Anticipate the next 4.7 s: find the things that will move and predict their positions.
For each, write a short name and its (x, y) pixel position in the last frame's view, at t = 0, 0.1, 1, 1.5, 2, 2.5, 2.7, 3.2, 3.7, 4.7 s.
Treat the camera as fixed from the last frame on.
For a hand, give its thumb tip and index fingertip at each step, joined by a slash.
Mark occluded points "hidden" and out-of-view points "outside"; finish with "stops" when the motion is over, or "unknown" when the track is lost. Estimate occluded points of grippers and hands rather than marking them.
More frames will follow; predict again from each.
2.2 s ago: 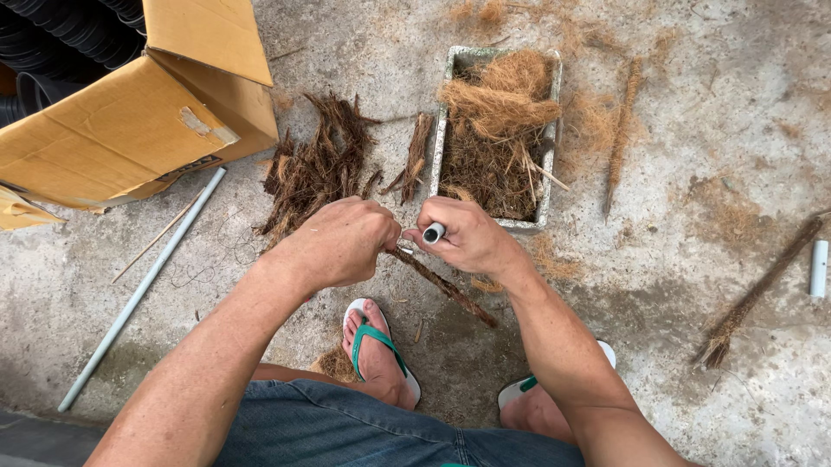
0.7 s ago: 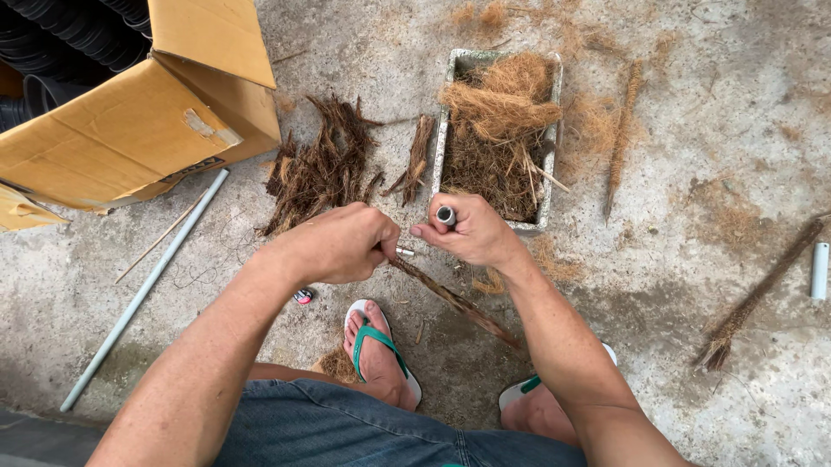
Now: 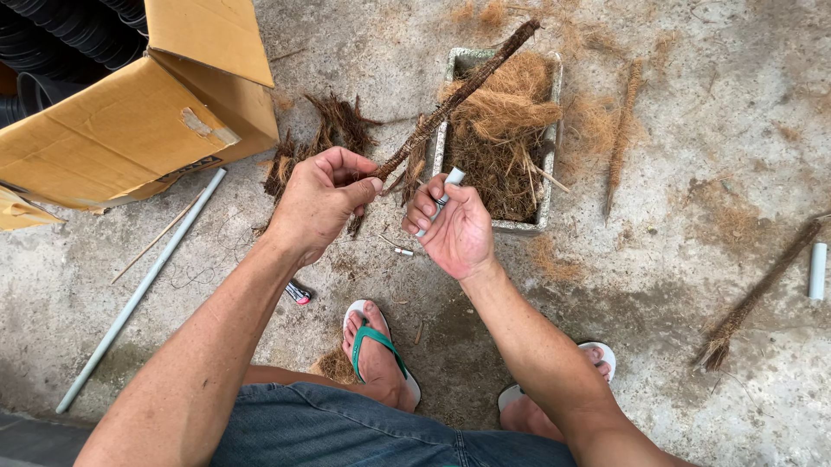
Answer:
dark brown fiber-wrapped stick: (439, 114) (437, 115) (452, 297) (495, 143) (495, 130) (492, 120) (488, 114) (431, 94) (408, 204) (507, 233)
short gray PVC pipe: (440, 202) (440, 203) (436, 224) (447, 199) (453, 202) (453, 199) (457, 196) (437, 204) (422, 241) (447, 214)
left hand: (379, 185)/(374, 173) (381, 182)/(376, 173) (378, 256)/(387, 259) (404, 205)/(404, 196) (403, 206)/(412, 193) (414, 196)/(421, 198) (413, 191)/(420, 194) (387, 173)/(387, 172) (379, 208)/(389, 210) (400, 238)/(406, 237)
right hand: (452, 185)/(442, 198) (446, 192)/(440, 203) (409, 251)/(435, 244) (431, 199)/(442, 211) (432, 197)/(425, 187) (431, 197)/(419, 180) (448, 187)/(441, 175) (418, 212)/(427, 216) (417, 231)/(423, 234) (423, 228)/(440, 231)

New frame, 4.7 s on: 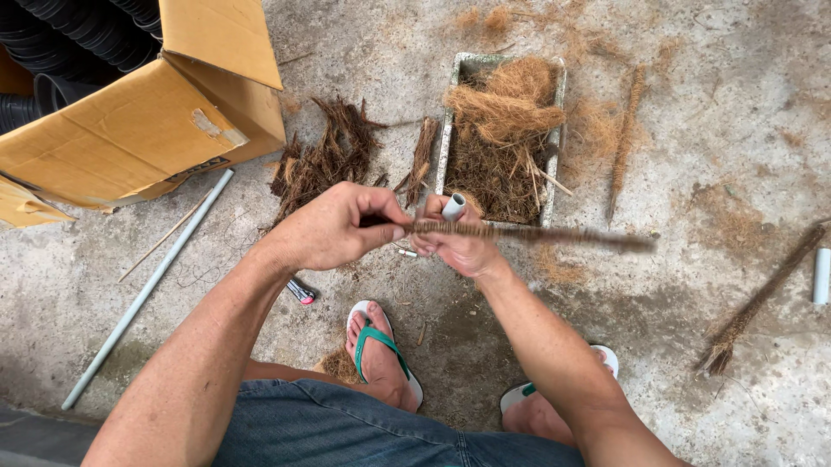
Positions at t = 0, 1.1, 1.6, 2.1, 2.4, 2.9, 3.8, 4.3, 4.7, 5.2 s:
dark brown fiber-wrapped stick: (509, 233) (436, 280) (526, 212) (467, 139) (481, 187) (506, 277) (405, 231) (506, 261) (473, 146) (428, 277)
short gray PVC pipe: (449, 214) (440, 228) (459, 203) (420, 235) (420, 245) (449, 214) (422, 239) (438, 213) (421, 227) (422, 235)
left hand: (403, 237)/(408, 236) (368, 241)/(378, 251) (400, 228)/(401, 226) (388, 197)/(383, 190) (375, 222)/(391, 231) (391, 251)/(395, 247) (375, 233)/(392, 240) (385, 244)/(387, 238) (384, 195)/(380, 185) (364, 240)/(382, 245)
right hand: (425, 228)/(442, 232) (414, 240)/(439, 237) (433, 217)/(446, 224) (395, 238)/(413, 243) (410, 237)/(416, 240) (419, 232)/(443, 233) (409, 241)/(419, 239) (419, 225)/(425, 231) (392, 226)/(406, 234) (412, 243)/(421, 240)

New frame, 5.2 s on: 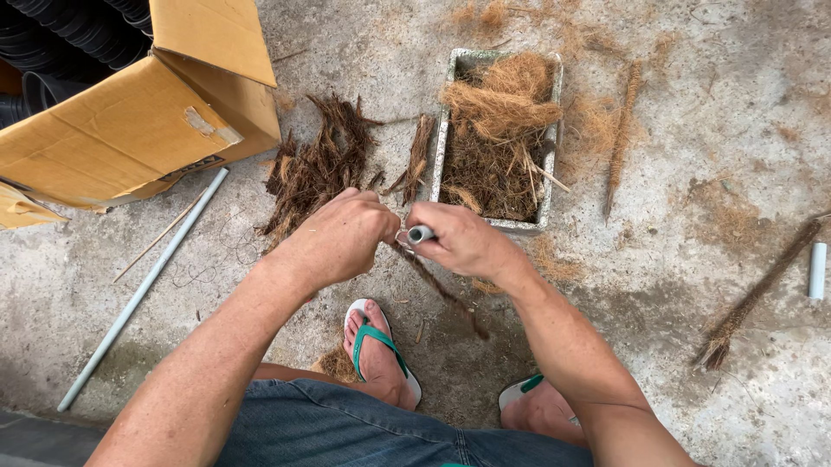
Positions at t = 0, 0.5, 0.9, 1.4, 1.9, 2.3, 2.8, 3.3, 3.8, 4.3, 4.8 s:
dark brown fiber-wrapped stick: (428, 276) (507, 148) (449, 186) (454, 300) (529, 152) (519, 111) (558, 176) (499, 96) (457, 79) (451, 81) (479, 102)
short gray PVC pipe: (422, 233) (435, 210) (405, 236) (435, 221) (444, 190) (441, 188) (440, 179) (444, 191) (443, 198) (434, 189) (447, 176)
left hand: (363, 239)/(382, 244) (400, 203)/(397, 198) (374, 202)/(376, 208) (373, 258)/(379, 257) (413, 194)/(409, 206) (407, 192)/(410, 193) (443, 237)/(450, 223) (411, 198)/(416, 184) (398, 195)/(394, 156) (384, 182)/(387, 142) (394, 192)/(407, 155)
right hand: (412, 241)/(421, 239) (412, 212)/(416, 222) (395, 239)/(403, 234) (409, 245)/(432, 239) (436, 193)/(435, 186) (451, 178)/(439, 162) (433, 184)/(431, 173) (439, 186)/(440, 176) (428, 192)/(436, 186) (442, 184)/(438, 169) (458, 168)/(463, 164)

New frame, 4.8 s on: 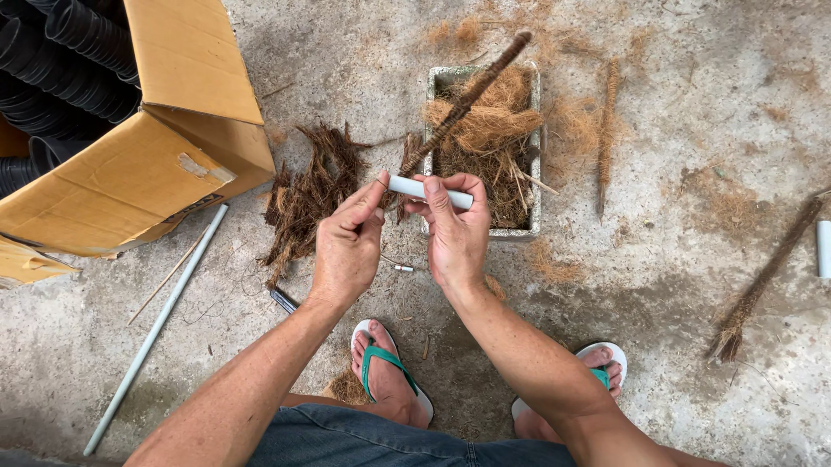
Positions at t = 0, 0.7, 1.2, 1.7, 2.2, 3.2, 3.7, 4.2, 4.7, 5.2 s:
dark brown fiber-wrapped stick: (452, 119) (473, 133) (466, 110) (449, 115) (462, 123) (495, 145) (451, 100) (427, 97) (392, 91) (418, 97)
short gray PVC pipe: (430, 192) (418, 202) (403, 190) (398, 204) (425, 187) (425, 198) (388, 188) (425, 213) (451, 242) (422, 226)
left hand: (381, 212)/(389, 176) (382, 228)/(408, 191) (379, 217)/(390, 165) (366, 209)/(372, 153) (377, 210)/(387, 159) (385, 227)/(416, 184) (368, 198)/(368, 141) (371, 190)/(356, 136) (356, 185)/(349, 169) (383, 191)/(382, 173)
right hand: (438, 184)/(444, 179) (402, 200)/(439, 145) (395, 214)/(451, 143) (403, 223)/(420, 156) (435, 189)/(428, 173) (417, 192)/(460, 135) (385, 228)/(438, 151) (407, 227)/(410, 219) (410, 221)/(430, 242) (392, 214)/(413, 244)

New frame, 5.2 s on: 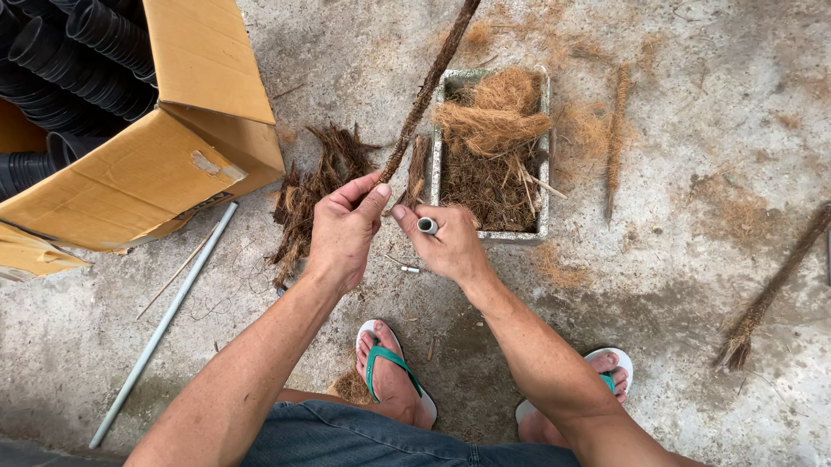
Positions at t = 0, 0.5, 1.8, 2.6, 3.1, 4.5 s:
dark brown fiber-wrapped stick: (423, 97) (406, 101) (119, 63) (441, 119) (275, 90) (415, 130)
short gray PVC pipe: (427, 226) (394, 269) (426, 281) (442, 342) stops
left hand: (388, 190)/(387, 173) (382, 198)/(382, 193) (168, 121)/(172, 113) (424, 243)/(434, 225) (308, 155)/(320, 145) (361, 202)/(362, 196)
right hand: (398, 213)/(418, 244) (371, 257)/(386, 275) (418, 299)/(428, 289) (424, 202)/(417, 184) (485, 171)/(479, 164) (609, 262)/(624, 266)

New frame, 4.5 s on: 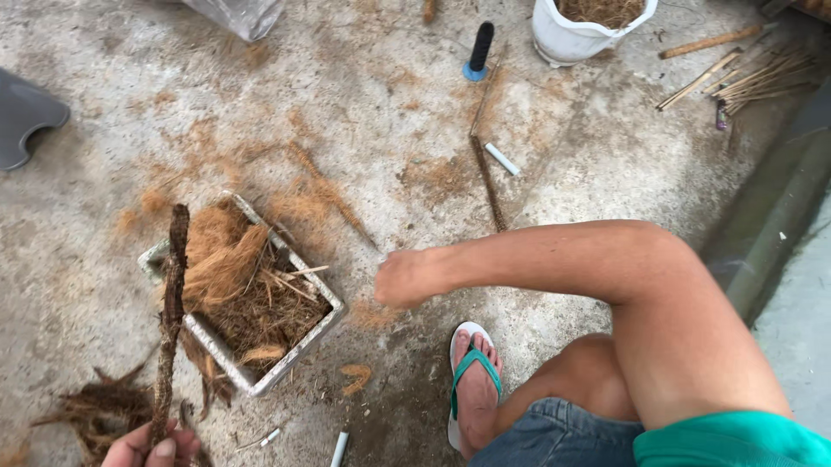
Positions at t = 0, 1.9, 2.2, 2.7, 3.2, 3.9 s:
dark brown fiber-wrapped stick: (170, 327) (297, 323) (296, 317) (242, 282) (89, 284) outside
black-handled scissors: hidden hidden hidden hidden (327, 250) (178, 407)
left hand: (169, 437)/(168, 428) (268, 380)/(265, 378) (271, 371)/(271, 371) (253, 333)/(259, 334) (232, 328)/(226, 333) (170, 385)/(160, 411)
right hand: (400, 295)/(410, 290) (486, 7)/(496, 15) (481, 7)/(493, 15) (461, 14)/(475, 28) (364, 241)/(361, 236) (201, 409)/(181, 380)

